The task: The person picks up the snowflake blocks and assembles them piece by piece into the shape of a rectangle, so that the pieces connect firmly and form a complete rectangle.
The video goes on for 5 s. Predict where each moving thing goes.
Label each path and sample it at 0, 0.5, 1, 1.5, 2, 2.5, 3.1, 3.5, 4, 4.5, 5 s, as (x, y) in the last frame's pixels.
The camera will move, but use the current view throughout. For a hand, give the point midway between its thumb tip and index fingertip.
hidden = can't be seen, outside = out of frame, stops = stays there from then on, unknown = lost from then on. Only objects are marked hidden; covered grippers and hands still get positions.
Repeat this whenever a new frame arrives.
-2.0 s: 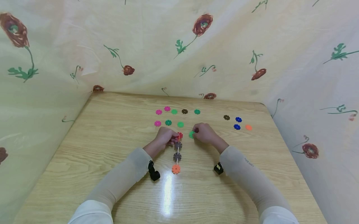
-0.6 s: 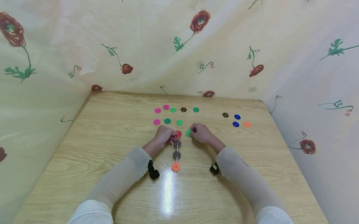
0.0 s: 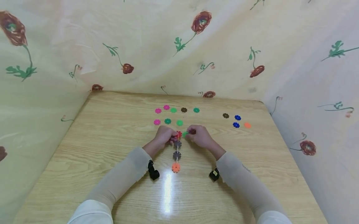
blue snowflake block: (236, 125) (236, 125) (236, 125) (236, 125) (236, 125) (234, 125) (206, 131) (193, 134) (189, 135) stops
right hand: (191, 135) (190, 135) (189, 135) (224, 121) (244, 123) (240, 126) (213, 129) (200, 133) (196, 134) stops

